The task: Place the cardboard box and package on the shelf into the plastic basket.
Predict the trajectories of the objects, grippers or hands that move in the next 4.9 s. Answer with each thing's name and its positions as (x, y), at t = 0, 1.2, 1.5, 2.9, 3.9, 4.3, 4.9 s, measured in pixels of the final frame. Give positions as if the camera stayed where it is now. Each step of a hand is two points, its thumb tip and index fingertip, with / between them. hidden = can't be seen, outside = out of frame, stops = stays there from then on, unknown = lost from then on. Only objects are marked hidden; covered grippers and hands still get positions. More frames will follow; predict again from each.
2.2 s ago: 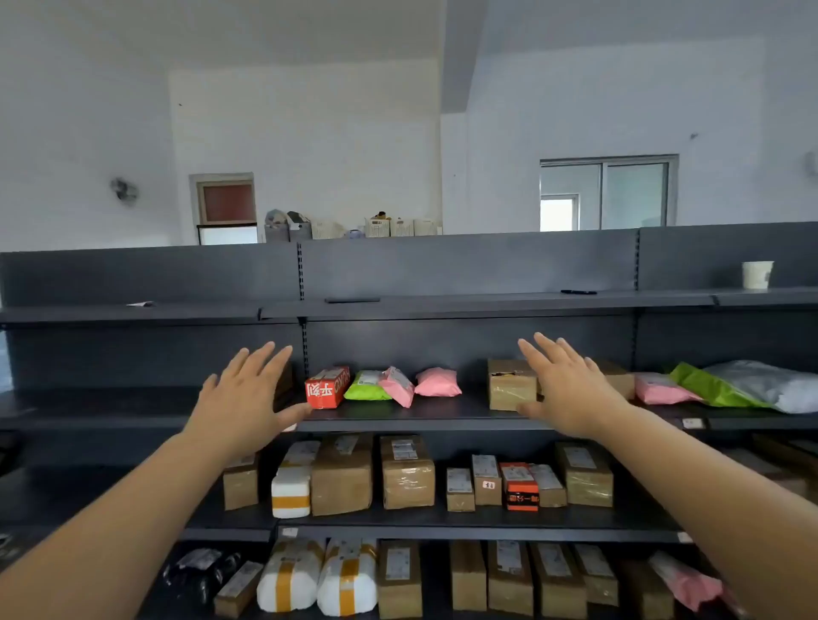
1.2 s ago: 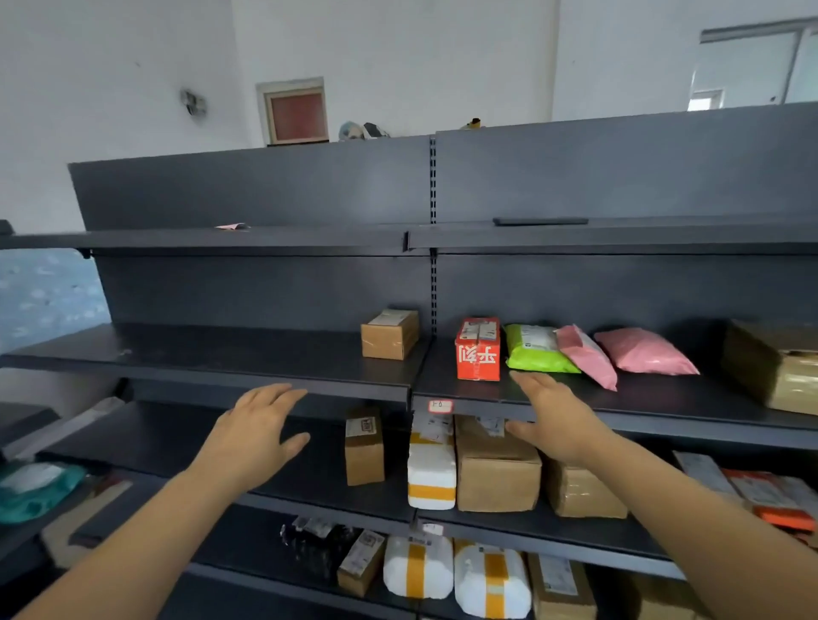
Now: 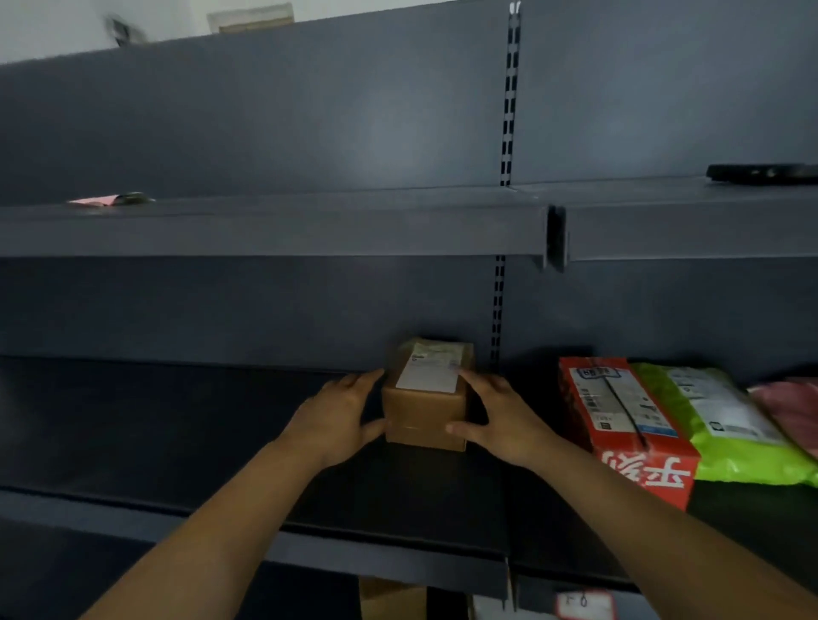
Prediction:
small cardboard box with large white label: (428, 392) (481, 393) (524, 432) (551, 423) (669, 477) stops
red printed box: (626, 426) (626, 426) (626, 426) (680, 403) outside outside outside
left hand: (394, 419)/(384, 359) (448, 480)/(425, 373) (545, 541)/(467, 398) (539, 407)/(509, 375) outside outside outside
right hand: (441, 426)/(456, 358) (519, 480)/(535, 398) (582, 543)/(593, 450) (676, 462)/(755, 390) outside outside outside

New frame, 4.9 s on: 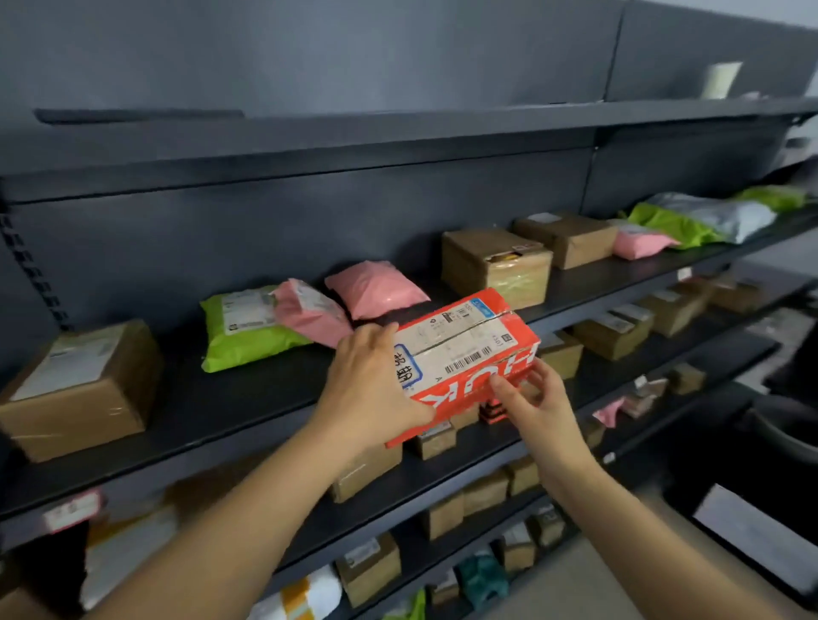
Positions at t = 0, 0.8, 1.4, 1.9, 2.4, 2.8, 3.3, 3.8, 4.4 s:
red printed box: (458, 362) outside outside outside (788, 459) (739, 477) (727, 475) (733, 468) (733, 468)
left hand: (443, 406)/(401, 319) outside/(785, 378) (784, 372)/(777, 339) (761, 355)/(763, 338) (745, 416)/(746, 402) (712, 437)/(713, 423) (706, 438)/(708, 424) (785, 374)/(788, 356) (790, 289)/(789, 261)
right hand: (488, 376)/(516, 352) outside outside outside (794, 457)/(797, 461) (745, 474)/(747, 477) (738, 475)/(734, 476) outside outside

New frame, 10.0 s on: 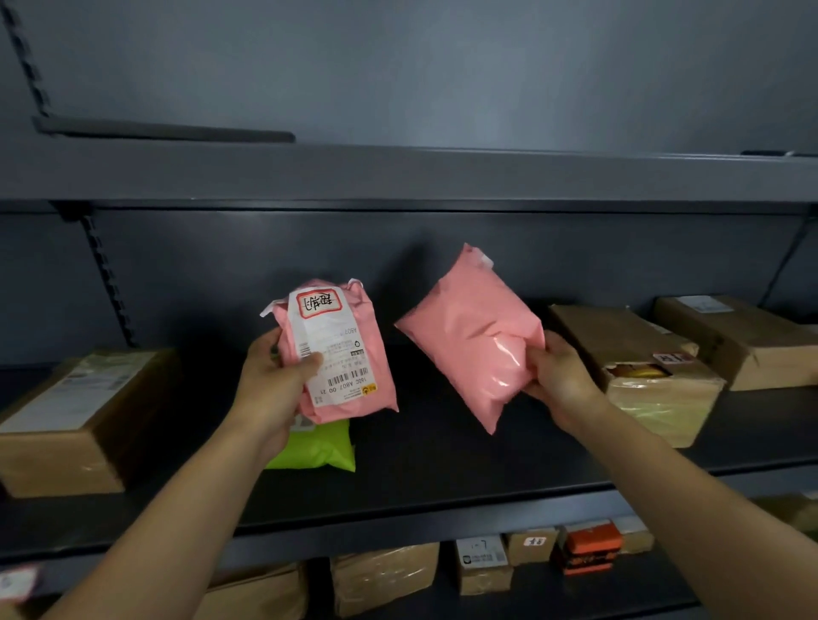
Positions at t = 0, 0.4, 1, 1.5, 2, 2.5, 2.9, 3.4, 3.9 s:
pink mailer with white label: (334, 350) (321, 343) (315, 339) (304, 338) (334, 340) (489, 348) (552, 363) (589, 340) (587, 360)
plain pink mailer bag: (474, 335) (446, 389) (463, 363) (445, 394) (463, 409) stops
large taped cardboard box with torn top: (636, 372) (636, 372) (636, 372) (636, 372) (636, 372) (641, 376) (660, 383) (663, 388) (644, 409)
left hand: (321, 357)/(306, 328) (305, 351)/(296, 321) (297, 346)/(289, 317) (288, 347)/(282, 316) (320, 347)/(318, 316) (482, 357)/(467, 328) (546, 371)/(532, 343) (576, 345)/(574, 325) (567, 356)/(572, 352)
right hand: (525, 343)/(512, 334) (455, 417)/(457, 392) (485, 385)/(506, 339) (491, 466)/(452, 412) (509, 400)/(510, 372) (633, 415)/(659, 353) (678, 423)/(699, 361) (751, 351)/(714, 356) (686, 387)/(662, 373)

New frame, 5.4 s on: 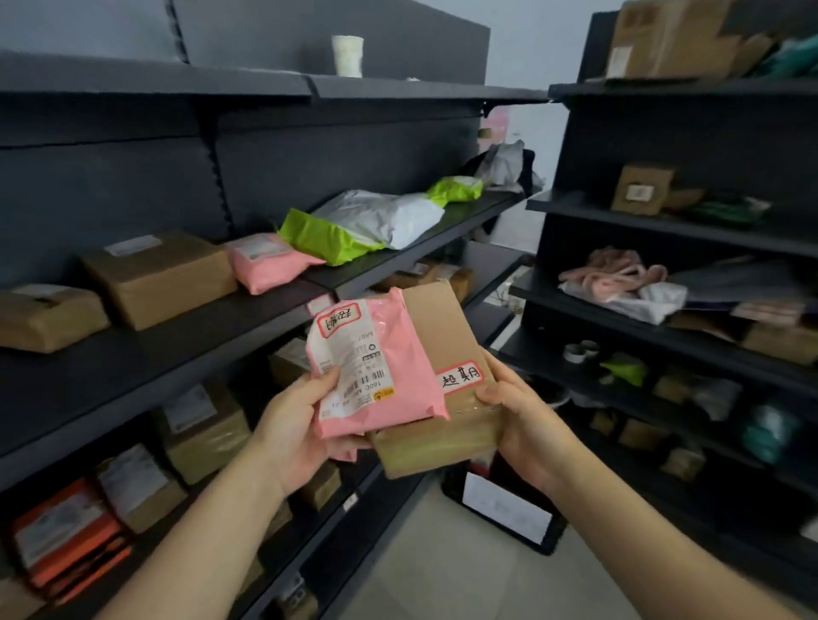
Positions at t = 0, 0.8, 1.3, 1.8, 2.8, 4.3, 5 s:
pink mailer with white label: (373, 364) (483, 313) (492, 303) (485, 338) (476, 432) (557, 482) (547, 501)
large taped cardboard box with torn top: (436, 381) (521, 323) (526, 323) (539, 363) (514, 462) (513, 468) (512, 473)
left hand: (343, 369)/(360, 359) (470, 302)/(477, 305) (482, 288)/(484, 292) (482, 324)/(483, 327) (474, 424)/(474, 423) (512, 472)/(515, 457) (498, 476)/(505, 461)
right hand: (472, 399)/(458, 349) (540, 326)/(535, 314) (542, 324)/(542, 315) (554, 363)/(557, 356) (520, 465)/(526, 458) (558, 469)/(563, 471) (543, 482)/(551, 478)

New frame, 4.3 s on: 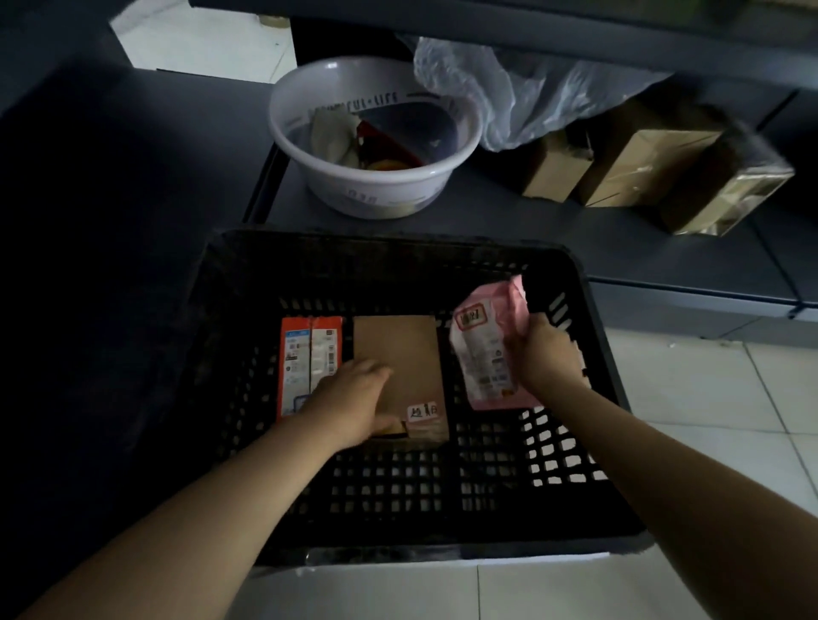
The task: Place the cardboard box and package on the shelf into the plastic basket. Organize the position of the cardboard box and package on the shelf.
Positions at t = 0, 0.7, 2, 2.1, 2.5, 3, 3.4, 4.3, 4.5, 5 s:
pink mailer with white label: (492, 345) (472, 381) hidden hidden hidden hidden hidden hidden hidden hidden
left hand: (405, 412)/(397, 355) (369, 427)/(373, 369) unknown
right hand: (520, 337)/(529, 335) (475, 370)/(482, 346) unknown

